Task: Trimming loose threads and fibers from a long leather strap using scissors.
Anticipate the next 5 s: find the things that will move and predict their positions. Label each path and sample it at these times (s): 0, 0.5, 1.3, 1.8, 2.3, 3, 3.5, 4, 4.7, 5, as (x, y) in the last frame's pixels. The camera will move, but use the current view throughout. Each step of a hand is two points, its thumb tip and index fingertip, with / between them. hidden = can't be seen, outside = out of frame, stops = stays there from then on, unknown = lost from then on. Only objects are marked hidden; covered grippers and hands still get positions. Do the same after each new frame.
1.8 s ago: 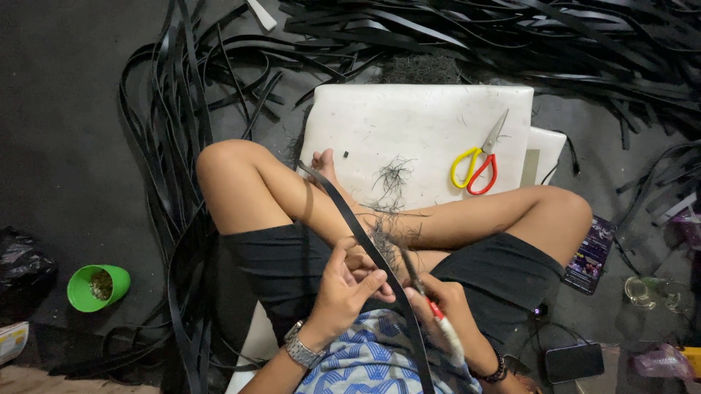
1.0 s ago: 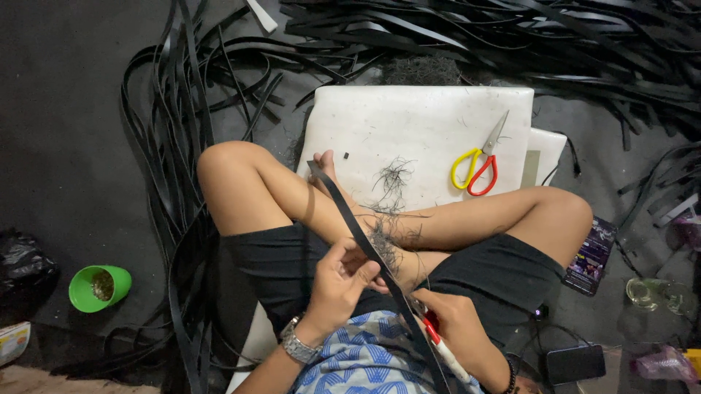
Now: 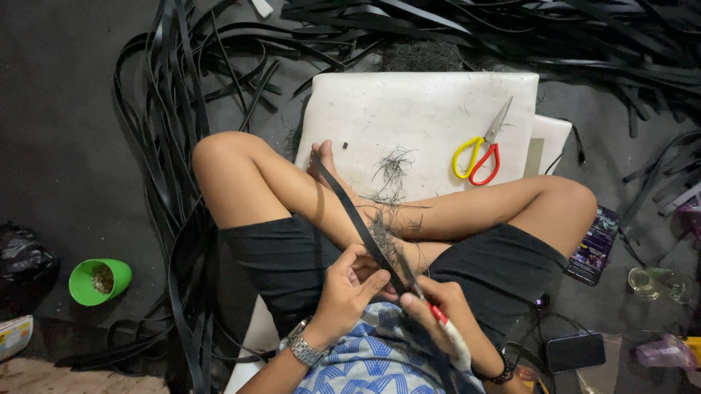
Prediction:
red scissors with white-wrapped handles: (435, 311) (425, 323) (422, 320) (439, 317) (421, 319) (434, 310) (438, 305) (424, 314) (421, 304) (421, 316)
long black leather strap: (383, 265) (370, 257) (375, 265) (370, 263) (374, 261) (381, 268) (368, 242) (379, 256) (377, 268) (369, 255)
left hand: (384, 276)/(380, 259) (363, 259)/(360, 243) (380, 278)/(377, 265) (358, 254)/(360, 244) (374, 265)/(372, 256) (381, 277)/(380, 268) (357, 239)/(360, 228) (377, 259)/(378, 253) (374, 270)/(375, 265) (359, 249)/(365, 245)
right hand: (406, 300)/(409, 308) (401, 313)/(406, 304) (406, 307)/(412, 299) (410, 303)/(414, 318) (403, 304)/(410, 296) (406, 298)/(410, 307) (417, 295)/(418, 294) (412, 303)/(414, 293) (404, 293)/(403, 293) (398, 305)/(404, 309)

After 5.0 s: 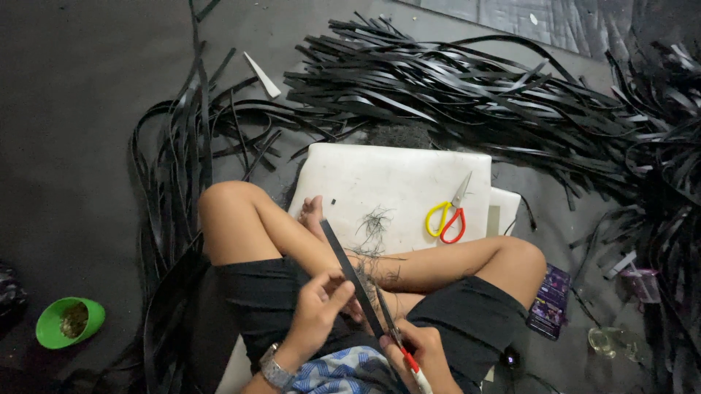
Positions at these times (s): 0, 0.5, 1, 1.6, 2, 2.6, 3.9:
red scissors with white-wrapped handles: (407, 357) (414, 353) (407, 351) (424, 347) (428, 347) (404, 356) (409, 349)
long black leather strap: (359, 293) (369, 290) (374, 306) (378, 310) (357, 301) (370, 313) (379, 330)
left hand: (350, 287)/(356, 283) (358, 282)/(359, 277) (368, 300)/(369, 298) (370, 309)/(372, 303) (333, 271)/(334, 265) (353, 291)/(352, 291) (370, 318)/(370, 320)
right hand: (386, 346)/(391, 350) (401, 340)/(404, 320) (392, 338)/(397, 322) (399, 335)/(398, 340) (402, 340)/(405, 342) (392, 342)/(398, 335) (397, 338)/(401, 332)

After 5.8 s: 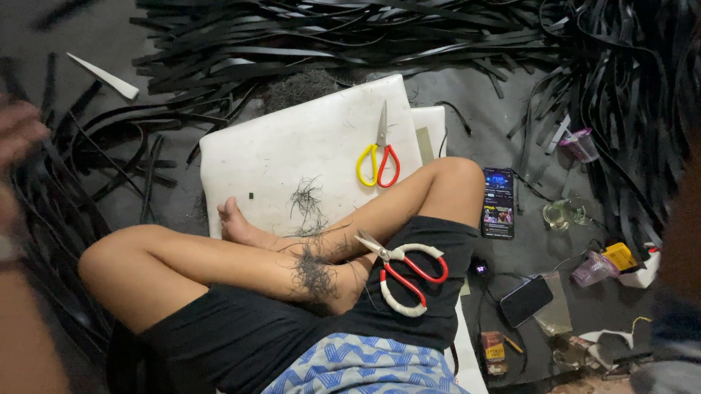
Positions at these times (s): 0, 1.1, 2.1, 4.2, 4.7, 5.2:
red scissors with white-wrapped handles: (401, 268) (416, 202) (393, 207) (392, 211) (378, 219) (313, 307)
clump of black thread trimmings: (314, 274) (313, 283) (300, 211) stops
left hand: (56, 164)/(45, 133) (311, 299)/(287, 280) (372, 300)/(376, 281) unknown
right hand: (614, 34)/(630, 34) (406, 212)/(415, 179) (385, 214)/(388, 183) (387, 203)/(381, 201) (376, 212)/(363, 205) (309, 306)/(291, 298)

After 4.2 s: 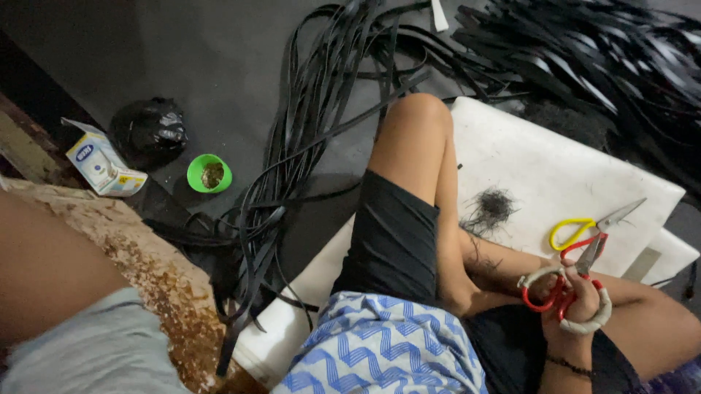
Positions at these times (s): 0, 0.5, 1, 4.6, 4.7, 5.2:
red scissors with white-wrapped handles: (572, 285) (566, 279) (484, 285) (500, 290) (501, 285) (490, 303)
long black leather strap: hidden hidden hidden (547, 150) (531, 156) (504, 167)
right hand: (573, 275)/(568, 268) (570, 272)/(560, 256) (479, 281)/(464, 262) (506, 270)/(492, 272) (504, 268)/(491, 270) (486, 284)/(477, 274)

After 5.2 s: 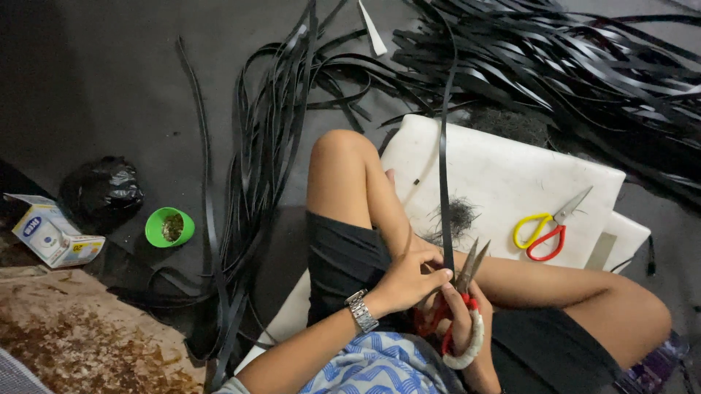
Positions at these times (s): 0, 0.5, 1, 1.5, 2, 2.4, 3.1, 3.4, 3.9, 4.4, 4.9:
red scissors with white-wrapped handles: (458, 304) (467, 322) (467, 365) (466, 369) (465, 369) (464, 368) (461, 367) (470, 358) (467, 369) (458, 365) (458, 363)
long black leather strap: (444, 170) (433, 202) (414, 213) (413, 214) (413, 216) (416, 216) (419, 223) (427, 219) (412, 216) (414, 218) (419, 220)
left hand: (444, 271)/(444, 268) (439, 284)/(439, 271) (437, 301)/(433, 246) (435, 304)/(431, 252) (436, 307)/(431, 250) (433, 311)/(433, 256) (438, 320)/(437, 263) (442, 328)/(444, 272) (424, 285)/(421, 248) (428, 305)/(426, 266) (433, 316)/(433, 277)
right hand: (450, 286)/(442, 278) (456, 304)/(452, 302) (445, 351)/(457, 330) (447, 348)/(458, 337) (450, 349)/(461, 345) (448, 348)/(459, 345) (445, 349)/(447, 346) (449, 340)/(446, 329) (451, 357)/(454, 346) (448, 354)/(452, 346) (445, 349)/(453, 337)

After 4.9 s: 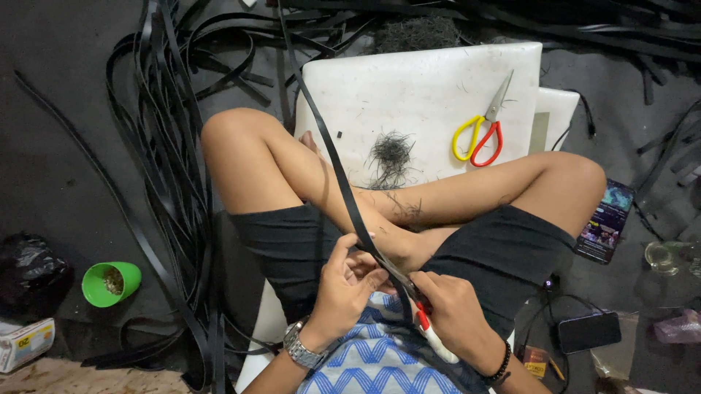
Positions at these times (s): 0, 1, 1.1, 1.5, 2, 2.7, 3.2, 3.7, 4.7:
red scissors with white-wrapped handles: (419, 311) (444, 307) (436, 313) (422, 308) (421, 311) (432, 297) (434, 320) (454, 300) (425, 313)
long black leather strap: (343, 184) (327, 183) (326, 182) (336, 183) (330, 186) (333, 187) (333, 187) (330, 191) (346, 191)
left hand: (383, 275)/(373, 237) (351, 238)/(347, 212) (353, 238)/(348, 213) (373, 258)/(367, 236) (371, 266)/(365, 243) (373, 268)/(369, 243) (362, 249)/(367, 253) (354, 250)/(354, 244) (379, 266)/(374, 264)
right hand: (404, 302)/(410, 287) (417, 295)/(419, 300) (413, 303)/(416, 299) (407, 301)/(410, 292) (402, 301)/(413, 297) (407, 289)/(406, 294) (411, 317)/(410, 311) (432, 282)/(436, 303) (410, 301)/(418, 295)

